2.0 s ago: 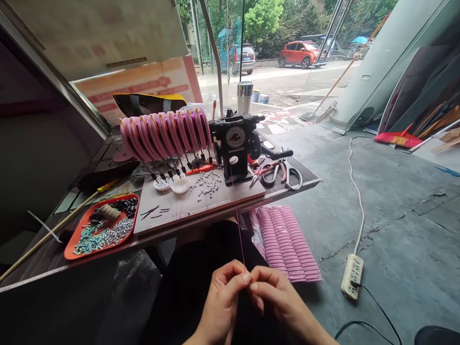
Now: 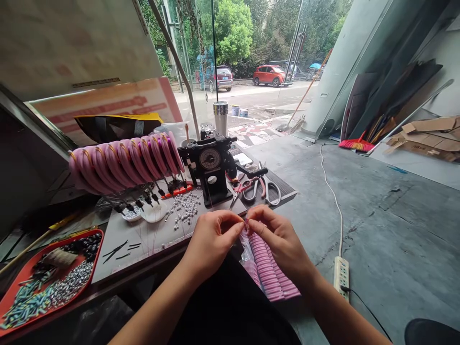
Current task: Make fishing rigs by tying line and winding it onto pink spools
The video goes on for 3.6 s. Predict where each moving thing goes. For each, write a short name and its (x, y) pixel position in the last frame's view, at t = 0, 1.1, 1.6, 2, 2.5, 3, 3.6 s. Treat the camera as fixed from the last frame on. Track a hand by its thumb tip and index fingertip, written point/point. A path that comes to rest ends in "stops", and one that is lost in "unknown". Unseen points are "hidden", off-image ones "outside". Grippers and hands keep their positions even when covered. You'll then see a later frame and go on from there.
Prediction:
thin pink fishing line: (246, 222) (237, 225) (236, 228) (236, 228) (237, 224) (237, 225) (230, 223)
left hand: (245, 223)/(249, 232) (231, 230)/(237, 235) (243, 230)/(237, 231) (237, 221)/(237, 228) (234, 219)/(233, 229) (238, 221)/(232, 229) (231, 218)/(227, 228)
right hand: (248, 220)/(248, 227) (239, 225)/(238, 233) (237, 228)/(238, 236) (240, 230)/(239, 231) (237, 225)/(234, 229) (237, 231)/(236, 228) (231, 227)/(226, 229)

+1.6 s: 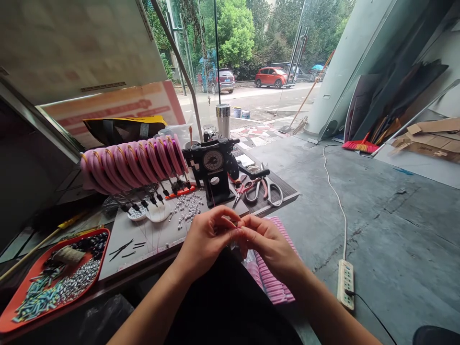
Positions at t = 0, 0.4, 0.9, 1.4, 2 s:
left hand: (245, 229)/(239, 230) (239, 220)/(239, 227) (237, 219)/(235, 228) (240, 220)/(235, 228) (233, 218)/(230, 227)
right hand: (240, 227)/(240, 235) (242, 230)/(241, 230) (239, 224)/(237, 229) (240, 230)/(238, 227) (234, 226)/(229, 228)

